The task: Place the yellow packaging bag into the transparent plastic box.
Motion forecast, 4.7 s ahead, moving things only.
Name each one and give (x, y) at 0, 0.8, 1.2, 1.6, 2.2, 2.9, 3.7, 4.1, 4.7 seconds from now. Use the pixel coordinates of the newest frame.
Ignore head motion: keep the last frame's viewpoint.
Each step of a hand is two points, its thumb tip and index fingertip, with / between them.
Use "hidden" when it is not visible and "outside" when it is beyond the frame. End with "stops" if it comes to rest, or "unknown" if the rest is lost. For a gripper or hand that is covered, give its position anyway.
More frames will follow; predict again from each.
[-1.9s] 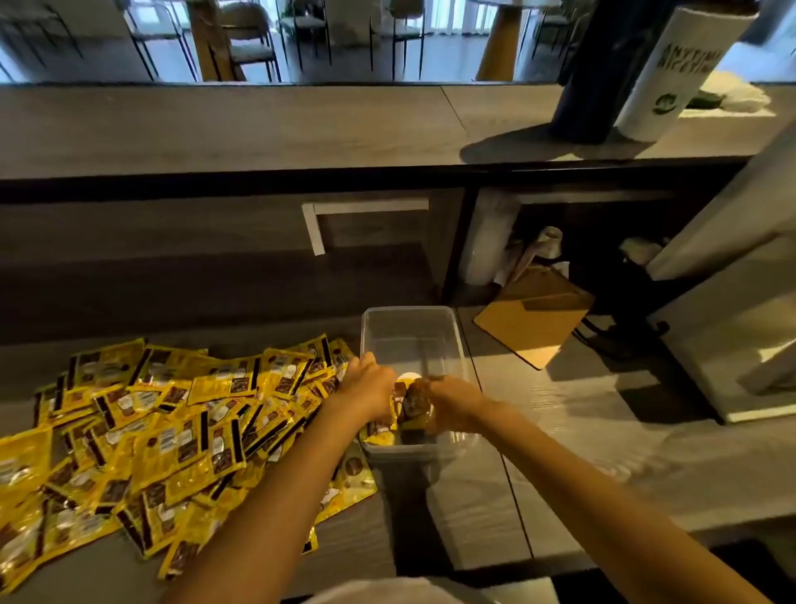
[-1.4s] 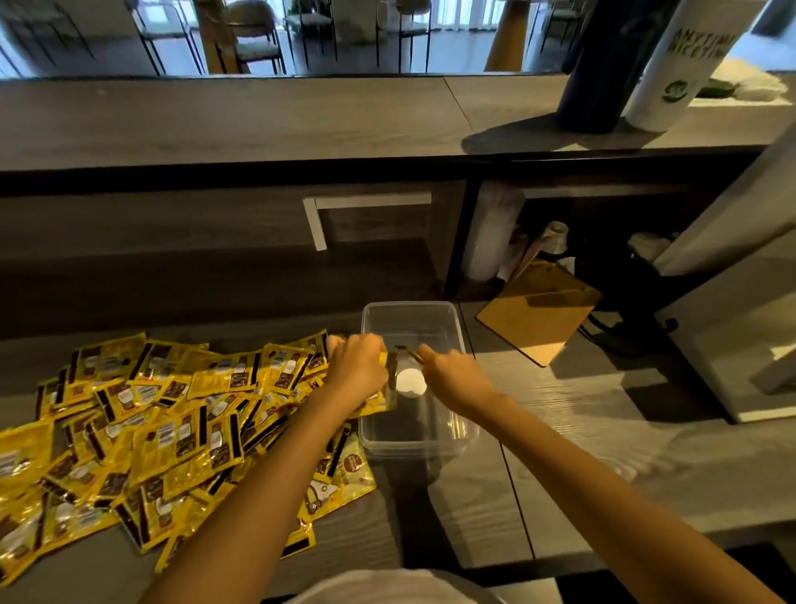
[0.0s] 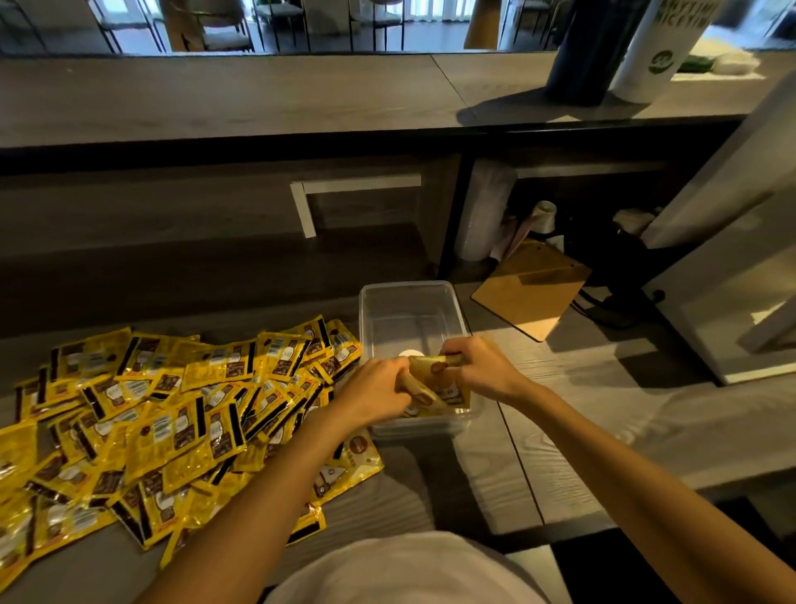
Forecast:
yellow packaging bag: (420, 394) (420, 397) (417, 406) (411, 411) (396, 414) stops
yellow packaging bag: (444, 377) (441, 392) (437, 400) (436, 409) (443, 410) stops
yellow packaging bag: hidden hidden hidden hidden hidden (244, 399) (237, 335) (299, 305) (370, 296)
yellow packaging bag: hidden hidden hidden hidden hidden (270, 401) (284, 312) (368, 271) (434, 294)
left hand: (406, 394)/(407, 388) (433, 408)/(403, 415) (399, 410)/(403, 410) (398, 423)/(397, 423) (306, 349)/(308, 333) (246, 420)/(232, 386) (219, 312)/(210, 319) (303, 315)/(289, 290) (373, 314)/(361, 291)
right hand: (434, 371)/(434, 370) (441, 393)/(434, 396) (442, 388)/(432, 388) (434, 403)/(441, 419) (362, 340)/(351, 331) (281, 414)/(276, 396) (296, 293)/(303, 294) (370, 286)/(378, 267) (431, 294)/(434, 286)

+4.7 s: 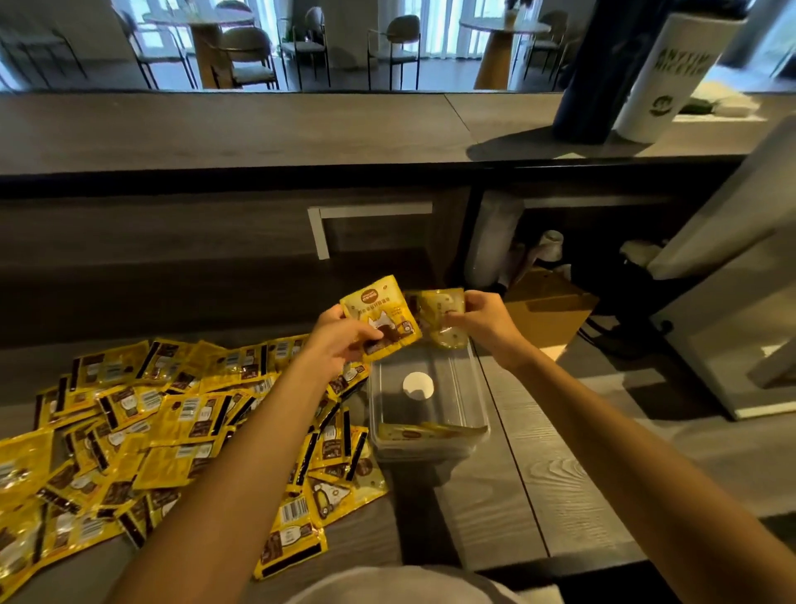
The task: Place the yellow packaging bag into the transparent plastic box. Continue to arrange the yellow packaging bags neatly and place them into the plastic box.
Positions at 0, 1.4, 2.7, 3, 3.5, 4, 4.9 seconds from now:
yellow packaging bag: (381, 318) (410, 412) hidden hidden hidden hidden hidden
yellow packaging bag: (443, 318) (436, 407) hidden hidden hidden hidden hidden
yellow packaging bag: hidden hidden hidden hidden (254, 428) (257, 400) (327, 337)
yellow packaging bag: hidden hidden hidden hidden (292, 409) (300, 403) (395, 314)
left hand: (382, 335)/(371, 313) (411, 410)/(414, 421) (326, 355)/(330, 338) (282, 441)/(281, 398) (249, 417)/(247, 408) (241, 397)/(213, 357) (315, 335)/(318, 317)
right hand: (440, 317)/(443, 309) (442, 399)/(429, 399) (383, 375)/(367, 356) (320, 407)/(311, 399) (308, 417)/(312, 414) (304, 424)/(304, 406) (401, 310)/(405, 312)

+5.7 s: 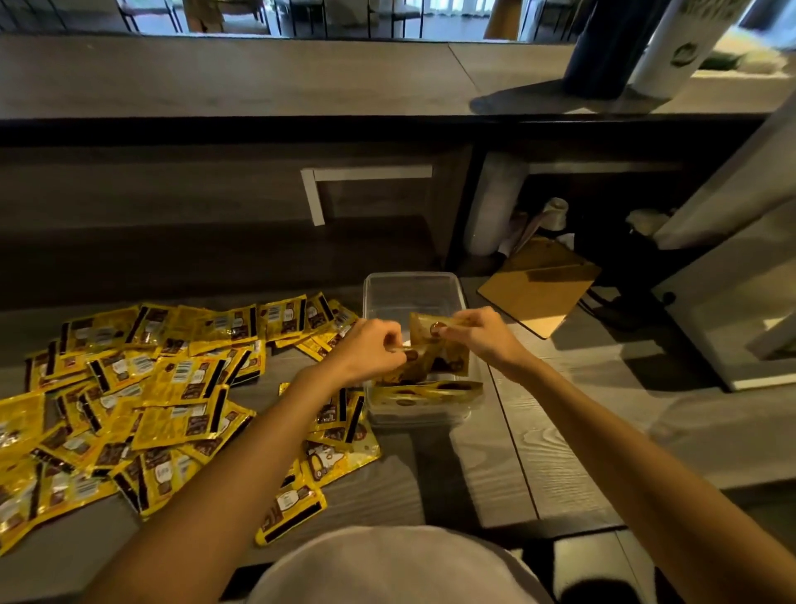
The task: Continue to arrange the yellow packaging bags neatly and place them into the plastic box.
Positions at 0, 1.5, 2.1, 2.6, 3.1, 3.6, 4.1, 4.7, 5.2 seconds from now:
yellow packaging bag: (264, 456) (264, 456) (264, 425) (284, 362) (307, 291) (405, 339) (408, 372) (402, 374) hidden
yellow packaging bag: (331, 412) (331, 412) (302, 396) (297, 355) (375, 272) (439, 328) (438, 367) (439, 371) hidden
left hand: (401, 353)/(401, 357) (290, 342)/(301, 322) (297, 438)/(268, 431) (244, 389)/(241, 383) (296, 284)/(291, 262) (399, 330)/(399, 324) (399, 361)/(401, 363) (391, 342)/(408, 361) (279, 352)/(283, 347)
right hand: (435, 325)/(440, 340) (354, 357)/(339, 330) (316, 423)/(310, 379) (303, 379)/(298, 358) (380, 267)/(380, 255) (447, 327)/(432, 319) (448, 361)/(442, 368) (441, 360)/(425, 366) (336, 375)/(322, 356)

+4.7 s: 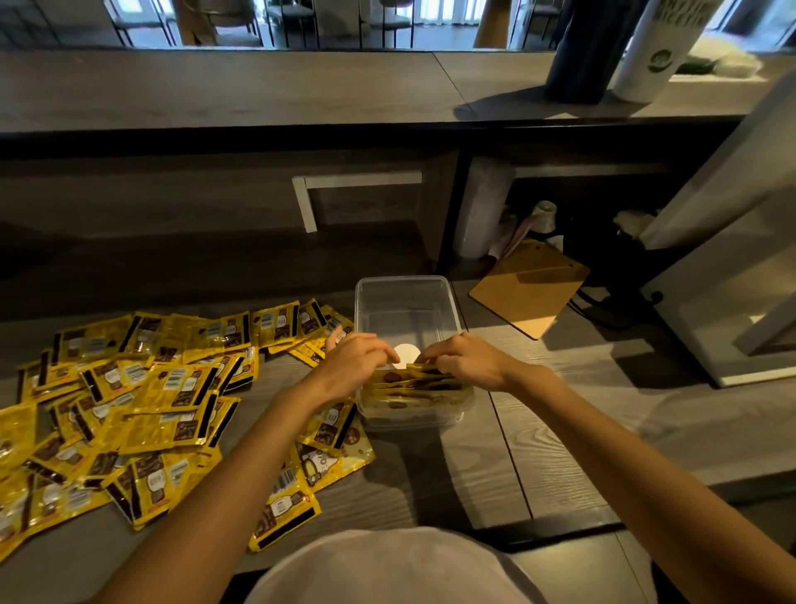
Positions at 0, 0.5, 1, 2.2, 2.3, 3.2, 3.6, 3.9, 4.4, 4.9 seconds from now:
yellow packaging bag: (284, 507) (284, 507) (272, 493) (249, 320) (271, 303) (394, 349) (396, 360) (389, 374) (386, 371) (383, 377)
yellow packaging bag: (328, 426) (328, 426) (300, 421) (295, 298) (332, 277) (427, 347) (434, 356) (429, 370) (425, 367) (419, 370)
left hand: (382, 345)/(400, 363) (271, 358)/(274, 352) (298, 460)/(259, 437) (240, 310)/(234, 303) (266, 301)/(254, 275) (386, 337)/(384, 337) (383, 355)/(388, 356) (382, 355)/(376, 379) (383, 347)/(386, 371) (374, 349)/(389, 345)
right hand: (430, 362)/(416, 368) (327, 379)/(314, 360) (309, 448)/(310, 393) (311, 298)/(308, 283) (339, 281)/(346, 257) (439, 337)/(431, 331) (436, 340)/(435, 360) (425, 353)/(423, 368) (422, 343)/(413, 360) (419, 354)/(413, 351)

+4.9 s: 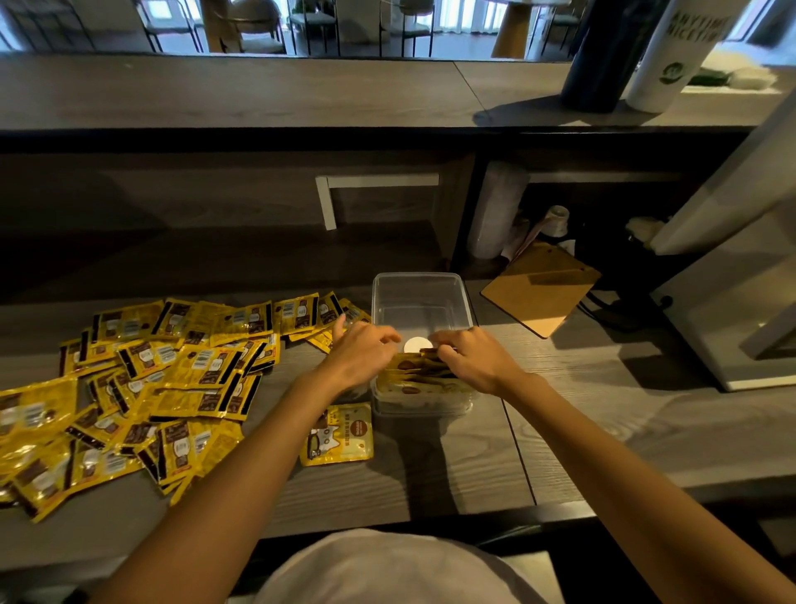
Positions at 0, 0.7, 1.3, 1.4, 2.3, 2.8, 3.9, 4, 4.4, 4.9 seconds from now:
yellow packaging bag: hidden (194, 488) (251, 455) (256, 453) (260, 338) (381, 251) (405, 337) (404, 336) (398, 336) (393, 346)
yellow packaging bag: (337, 435) (328, 434) (315, 398) (309, 392) (331, 293) (436, 272) (440, 350) (440, 348) (437, 344) (438, 354)
left hand: (390, 338)/(405, 336) (259, 455)/(212, 437) (302, 447)/(275, 416) (305, 452)/(277, 418) (290, 339)/(288, 334) (371, 279)/(380, 269) (390, 339)/(405, 347) (391, 336)/(404, 348) (392, 332)/(397, 353) (395, 332)/(402, 357)
right hand: (433, 343)/(426, 343) (338, 442)/(327, 393) (337, 413)/(329, 387) (333, 405)/(324, 383) (344, 301)/(350, 292) (437, 272)/(452, 263) (431, 342)/(434, 359) (430, 338)/(436, 351) (424, 323)/(433, 347) (426, 332)/(433, 356)

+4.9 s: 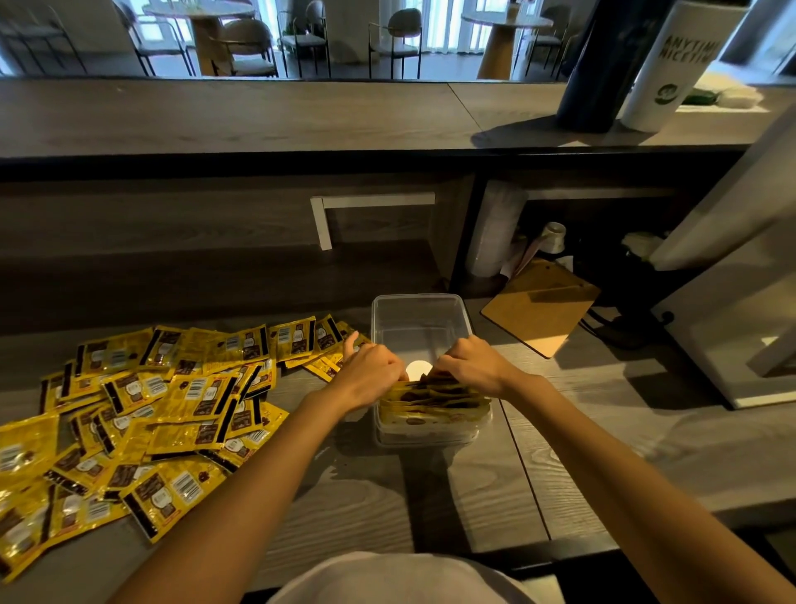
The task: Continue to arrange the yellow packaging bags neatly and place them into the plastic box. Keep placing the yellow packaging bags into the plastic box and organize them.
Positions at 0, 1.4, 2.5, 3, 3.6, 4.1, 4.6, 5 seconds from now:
yellow packaging bag: hidden (208, 423) (230, 344) (358, 292) (416, 359) (411, 368) (410, 376) (407, 375)
yellow packaging bag: hidden (267, 414) (305, 320) (417, 290) (449, 339) (439, 363) (443, 372) (442, 374)
left hand: (397, 358)/(404, 384) (254, 420)/(215, 393) (223, 352)/(205, 325) (342, 286)/(339, 272) (417, 358)/(424, 345) (413, 367)/(400, 384) (411, 362)/(412, 381) (378, 328)/(389, 312)
right hand: (430, 357)/(437, 382) (285, 444)/(273, 412) (313, 328)/(318, 325) (423, 279)/(419, 271) (454, 344)/(445, 339) (452, 360)/(429, 359) (436, 363)/(439, 381) (414, 340)/(408, 337)

